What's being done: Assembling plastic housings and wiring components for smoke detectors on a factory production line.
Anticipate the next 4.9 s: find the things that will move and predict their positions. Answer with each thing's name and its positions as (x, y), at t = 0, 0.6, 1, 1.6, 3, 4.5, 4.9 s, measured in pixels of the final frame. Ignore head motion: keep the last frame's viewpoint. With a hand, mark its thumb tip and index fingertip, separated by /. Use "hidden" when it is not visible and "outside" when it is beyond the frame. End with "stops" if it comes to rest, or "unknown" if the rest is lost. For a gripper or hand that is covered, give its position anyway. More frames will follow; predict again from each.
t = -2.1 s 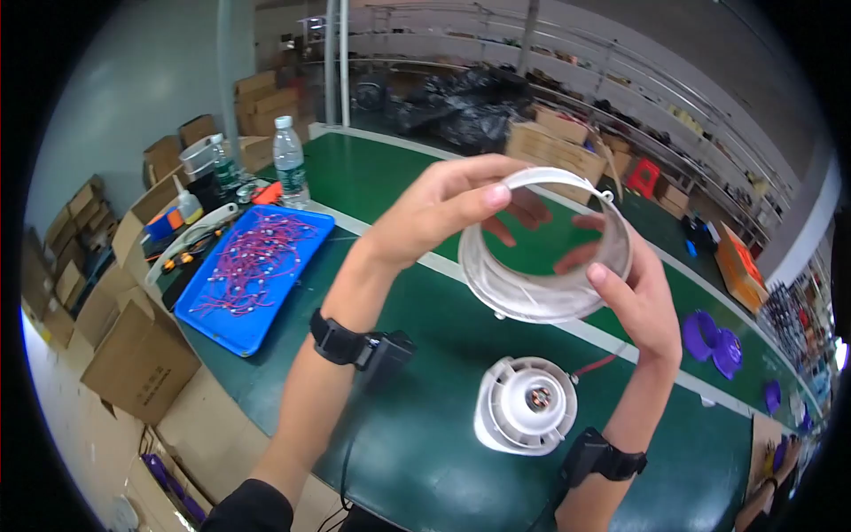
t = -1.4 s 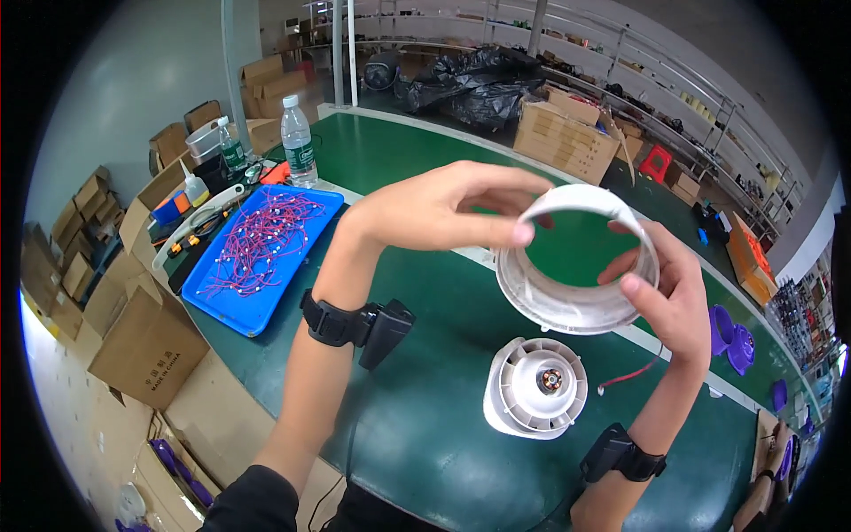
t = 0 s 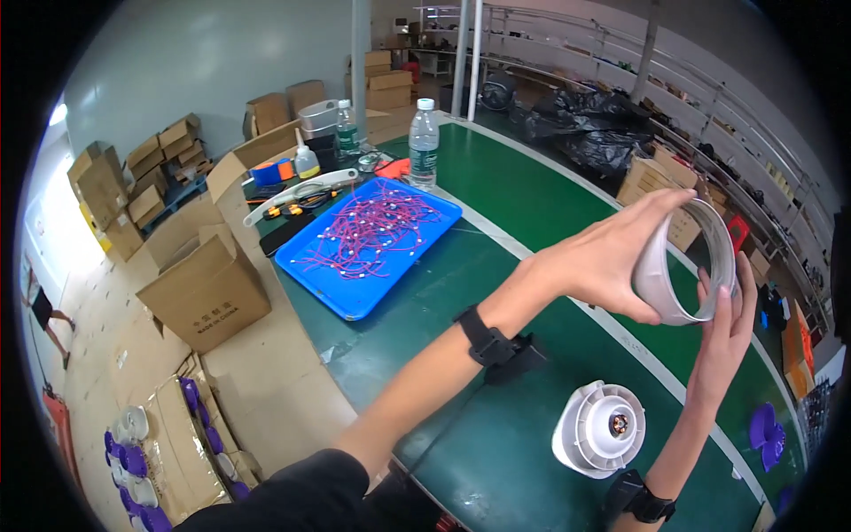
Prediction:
white plastic ring with red wire: (685, 262) (674, 337) (646, 305) stops
left hand: (655, 317)/(691, 191) (638, 250)/(654, 215) (624, 189)/(646, 215) (647, 269)/(625, 258) outside (455, 497)/(466, 485) (297, 471)/(296, 460)
right hand: (732, 285)/(741, 256) (689, 340)/(686, 347) (657, 355)/(654, 348) (622, 393)/(612, 376) (728, 376)/(719, 383) unknown

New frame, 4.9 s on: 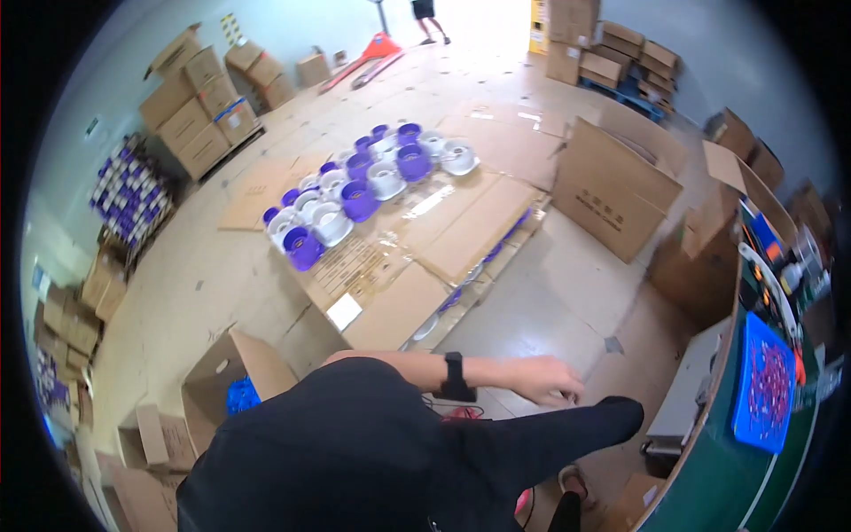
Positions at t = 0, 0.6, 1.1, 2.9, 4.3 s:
white plastic ring with red wire: (457, 153) (457, 153) (457, 153) (606, 480) outside
white vented housing base: (459, 161) (459, 161) (459, 161) (639, 506) outside
left hand: (561, 406)/(573, 402) (495, 284)/(496, 287) (448, 168)/(445, 180) (697, 497)/(693, 492) outside
right hand: (736, 517)/(735, 511) (668, 397)/(663, 392) (646, 463)/(635, 465) outside unknown

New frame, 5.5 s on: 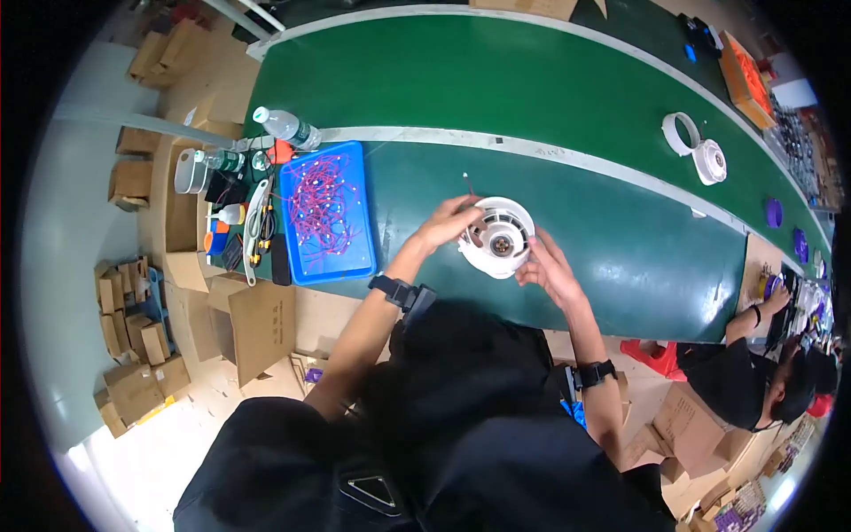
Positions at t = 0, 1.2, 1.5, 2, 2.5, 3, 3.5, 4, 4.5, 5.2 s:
white plastic ring with red wire: (500, 231) (512, 196) (501, 220) (536, 221) (568, 143) (526, 95) stops
white vented housing base: (496, 243) (496, 243) (496, 243) (496, 243) (501, 246) (557, 173) (640, 128) stops
left hand: (483, 211)/(485, 205) (491, 197)/(482, 176) (482, 229)/(483, 200) (485, 225)/(475, 198) (476, 241)/(473, 223) (528, 167)/(526, 159) (492, 216)/(495, 216) (379, 376)/(383, 371) (411, 451)/(417, 451) (446, 468)/(449, 478)
right hand: (534, 236)/(528, 229) (541, 205)/(544, 184) (527, 248)/(531, 195) (568, 220)/(559, 225) (580, 155)/(574, 163) (598, 219)/(590, 218) (605, 259)/(597, 260) (566, 144)/(566, 142) (432, 280)/(436, 274) (365, 321)/(376, 307)

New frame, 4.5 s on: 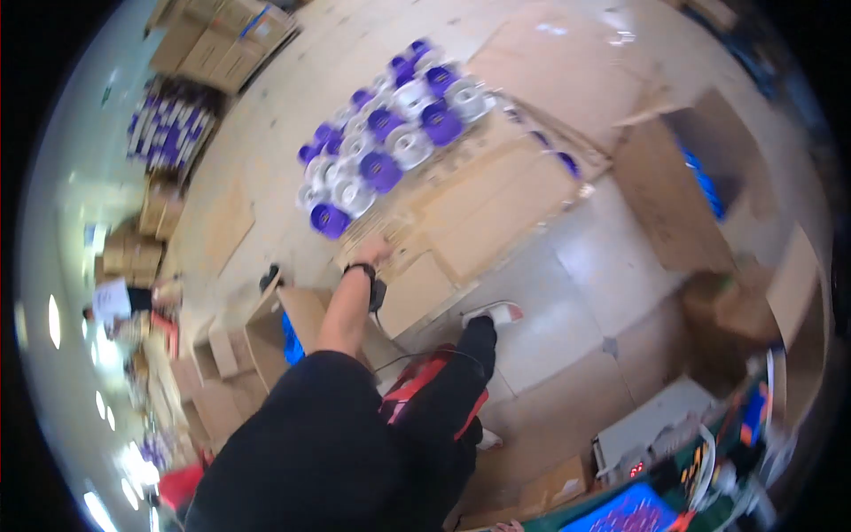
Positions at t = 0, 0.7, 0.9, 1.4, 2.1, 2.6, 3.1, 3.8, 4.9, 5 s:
purple plastic ring with red wire: (327, 218) (339, 217) (334, 222) (486, 321) outside outside outside outside outside outside
purple vented housing base: (334, 223) (347, 223) (343, 227) (485, 352) outside outside outside outside stops
left hand: (394, 249)/(390, 252) (348, 226)/(332, 217) (343, 231)/(335, 224) (455, 352)/(466, 341) outside outside outside outside outside outside
right hand: (510, 531)/(513, 521) (557, 462)/(554, 467) (551, 456)/(547, 457) (512, 490)/(512, 478) outside outside outside outside outside outside

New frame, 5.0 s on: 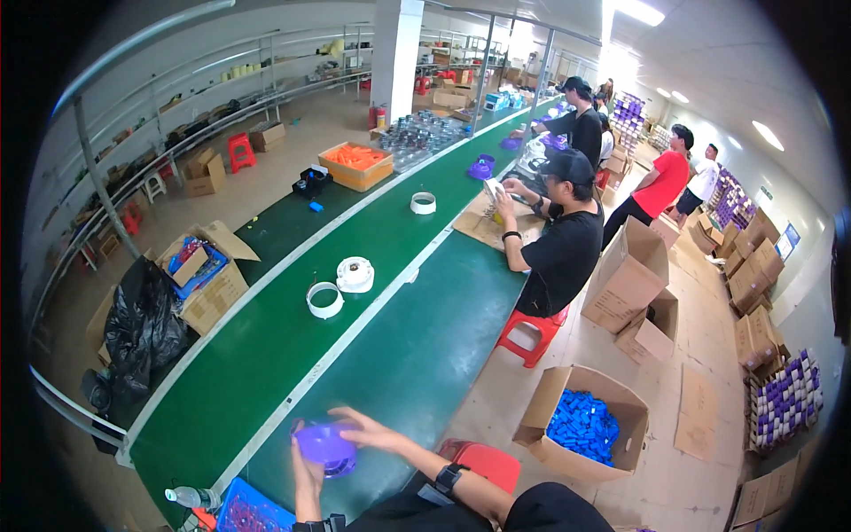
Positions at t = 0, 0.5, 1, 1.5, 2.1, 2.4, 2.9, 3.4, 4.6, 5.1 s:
purple plastic ring with red wire: (324, 444) (332, 434) (340, 453) (337, 449) (313, 433) (243, 419) (242, 393) stops
purple vented housing base: (338, 464) (338, 464) (338, 464) (338, 464) (338, 464) (338, 464) (327, 455) (295, 361) (317, 318) (317, 318)
left hand: (292, 438)/(302, 422) (352, 450)/(309, 420) (319, 450)/(312, 437) (348, 466)/(305, 434) (304, 444)/(294, 437) (245, 433)/(248, 438) (283, 467)/(275, 460) (283, 468)/(278, 462) (329, 481)/(324, 492) (322, 478)/(308, 486)
right hand: (341, 433)/(331, 412) (348, 414)/(338, 423) (352, 429)/(342, 433) (352, 433)/(340, 434) (367, 422)/(361, 434) (370, 430)/(366, 436) (345, 445)/(334, 435) (318, 361)/(323, 352) (502, 448)/(496, 448) outside

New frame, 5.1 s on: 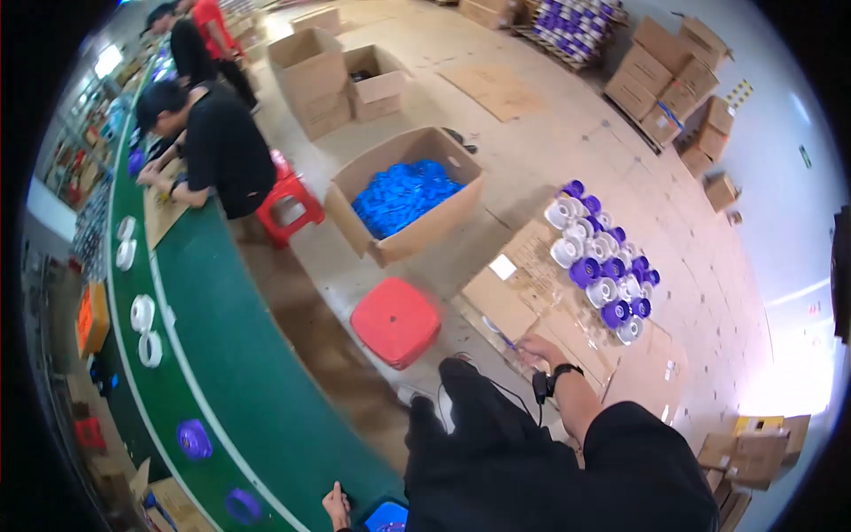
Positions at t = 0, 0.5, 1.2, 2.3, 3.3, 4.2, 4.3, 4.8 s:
white plastic ring with red wire: (569, 249) (569, 249) (569, 249) (546, 250) (333, 475) (223, 495) (217, 494) (209, 528)
white vented housing base: (564, 253) (564, 253) (564, 253) (543, 254) (327, 462) (274, 504) (269, 500) (231, 530)
left hand: (335, 483)/(343, 498) (407, 415)/(406, 421) (432, 377)/(431, 380) (475, 416)/(477, 412) (349, 440)/(334, 435) (328, 487)/(325, 489) (327, 486)/(323, 489) (286, 498)/(282, 497)
right hand: (517, 349)/(515, 347) (570, 366)/(564, 370) (554, 262)/(548, 269) (546, 283)/(541, 283) (366, 390)/(367, 380) (265, 436)/(256, 437) (263, 435)/(253, 436) (243, 465)/(260, 450)

